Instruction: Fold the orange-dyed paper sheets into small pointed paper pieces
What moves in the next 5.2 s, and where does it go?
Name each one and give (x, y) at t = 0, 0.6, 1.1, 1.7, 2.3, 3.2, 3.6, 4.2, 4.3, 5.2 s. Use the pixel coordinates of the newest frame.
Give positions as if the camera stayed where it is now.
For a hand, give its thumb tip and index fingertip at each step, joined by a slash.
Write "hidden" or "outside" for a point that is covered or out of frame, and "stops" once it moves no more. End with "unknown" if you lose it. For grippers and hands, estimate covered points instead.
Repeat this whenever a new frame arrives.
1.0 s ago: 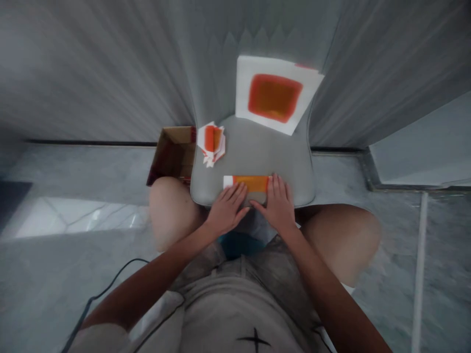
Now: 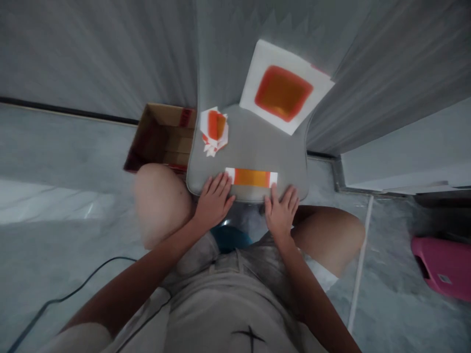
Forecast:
folded white paper with orange patch: (252, 178) (252, 178) (252, 178) (250, 177) (253, 179) (246, 174) (249, 169) (251, 167) (252, 169) (250, 181)
left hand: (234, 196)/(234, 176) (276, 214)/(279, 191) (238, 202)/(234, 179) (229, 202)/(230, 184) (227, 202)/(227, 183) (230, 188)/(240, 180) (230, 190)/(236, 176) (237, 182)/(246, 166) (239, 177)/(244, 164) (237, 194)/(243, 179)
right hand: (265, 196)/(272, 181) (268, 198)/(275, 182) (264, 196)/(275, 182) (255, 181)/(269, 165) (260, 178)/(267, 181) (252, 182)/(251, 180) (256, 180)/(256, 168) (257, 181)/(259, 164) (259, 183)/(258, 166) (264, 195)/(264, 179)

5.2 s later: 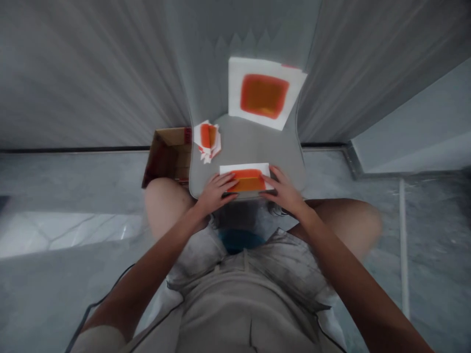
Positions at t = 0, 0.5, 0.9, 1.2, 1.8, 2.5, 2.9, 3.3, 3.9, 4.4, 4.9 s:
left hand: (235, 194)/(239, 179) (234, 195)/(240, 189) (235, 183)/(236, 185) (234, 181)/(235, 183) (238, 196)/(243, 182) (237, 196)/(242, 182) (237, 196)/(242, 181) (237, 196)/(238, 179) (237, 196)/(239, 177) (238, 195)/(237, 176) (235, 193)/(231, 174)
right hand: (262, 192)/(260, 176) (261, 193)/(257, 188) (261, 182)/(262, 185) (257, 188)/(253, 177) (250, 192)/(245, 180) (246, 196)/(248, 179) (245, 197)/(248, 179) (245, 197)/(248, 179) (246, 195)/(249, 177) (246, 195)/(249, 176) (253, 196)/(262, 177)

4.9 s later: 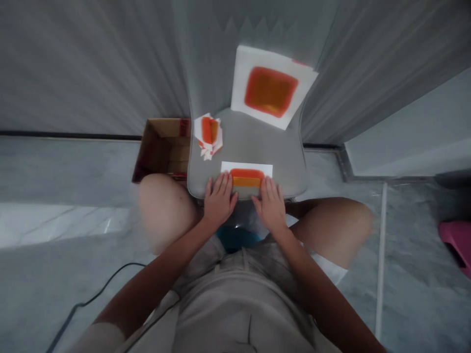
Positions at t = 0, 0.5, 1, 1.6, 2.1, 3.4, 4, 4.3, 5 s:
folded white paper with orange patch: (247, 176) (247, 176) (247, 175) (247, 175) (248, 175) (247, 175) (246, 172) (244, 175) (261, 170)
left hand: (236, 193)/(233, 173) (234, 194)/(233, 175) (233, 191)/(232, 175) (234, 191)/(235, 176) (234, 191)/(232, 173) (234, 198)/(234, 181) (244, 204)/(247, 188) (250, 192)/(247, 178) (256, 179)/(257, 161)
right hand: (254, 197)/(265, 178) (230, 198)/(237, 180) (232, 198)/(238, 181) (233, 196)/(238, 179) (233, 196)/(240, 179) (257, 195)/(266, 180) (259, 168)/(261, 165) (261, 172)/(260, 168) (283, 156)/(266, 171)

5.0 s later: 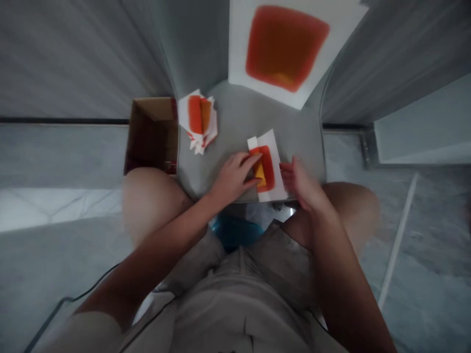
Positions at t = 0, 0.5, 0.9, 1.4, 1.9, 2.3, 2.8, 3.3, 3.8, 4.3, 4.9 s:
folded white paper with orange patch: (265, 167) (254, 168) (252, 169) (254, 170) (250, 171) (245, 172) stops
left hand: (258, 177)/(260, 155) (245, 157)/(246, 159) (252, 184)/(254, 159) (254, 192)/(251, 158) (250, 180)/(250, 157) (243, 177)/(246, 148) (241, 169)/(245, 142) (255, 173)/(262, 156) (259, 159)/(264, 148) (261, 159)/(264, 142) (244, 175)/(253, 165)
right hand: (295, 151)/(271, 167) (253, 176)/(251, 168) (253, 177)/(252, 168) (278, 167)/(281, 161) (277, 167)/(265, 162) (253, 180)/(257, 157) (260, 179)/(259, 159) (257, 177)/(256, 161) (252, 183)/(258, 162) (247, 207)/(262, 184) (261, 195)/(260, 183)

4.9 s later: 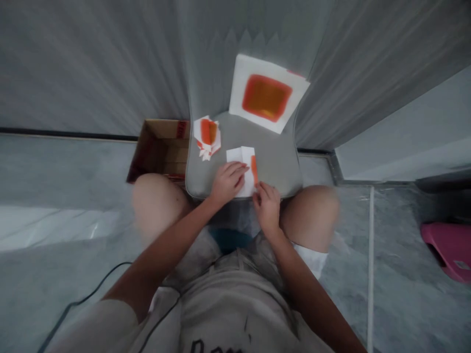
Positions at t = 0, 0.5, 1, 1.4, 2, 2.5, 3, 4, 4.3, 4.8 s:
left hand: (242, 174)/(249, 168) (244, 184)/(246, 179) (248, 170)/(255, 167) (245, 166)/(249, 159) (243, 161)/(241, 148) (243, 163)/(245, 154) (242, 165)/(246, 156) (245, 166)/(244, 154) (247, 170)/(244, 154) (247, 171)/(243, 155)
right hand: (256, 192)/(254, 184) (253, 166)/(255, 164) (252, 152)/(252, 153) (248, 146)/(244, 144) (249, 149)/(247, 147) (248, 151)/(244, 146) (248, 153)/(242, 147) (248, 153)/(241, 148) (246, 156)/(243, 148) (251, 164)/(252, 145)

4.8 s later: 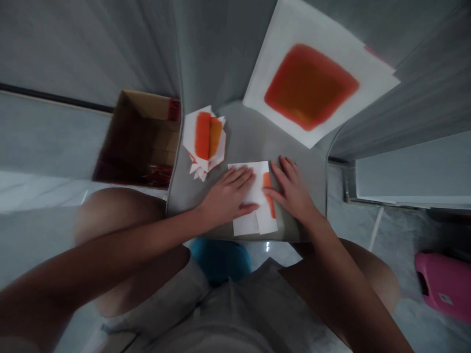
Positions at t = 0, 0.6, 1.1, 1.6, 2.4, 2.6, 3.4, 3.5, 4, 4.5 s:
left hand: (258, 205)/(256, 177) (259, 207)/(257, 177) (258, 207)/(256, 176) (260, 207)/(259, 176) (266, 213)/(260, 173) (267, 209)/(262, 169) (256, 176)/(257, 167) (257, 178)/(258, 167) (256, 174)/(256, 157) (252, 175)/(260, 164)
right hand: (264, 191)/(270, 162) (266, 195)/(270, 170) (266, 224)/(278, 185) (271, 213)/(274, 190) (282, 190)/(278, 179) (275, 175)/(277, 165) (269, 165)/(269, 162) (269, 164)/(268, 162) (269, 174)/(262, 170) (261, 181)/(250, 175)

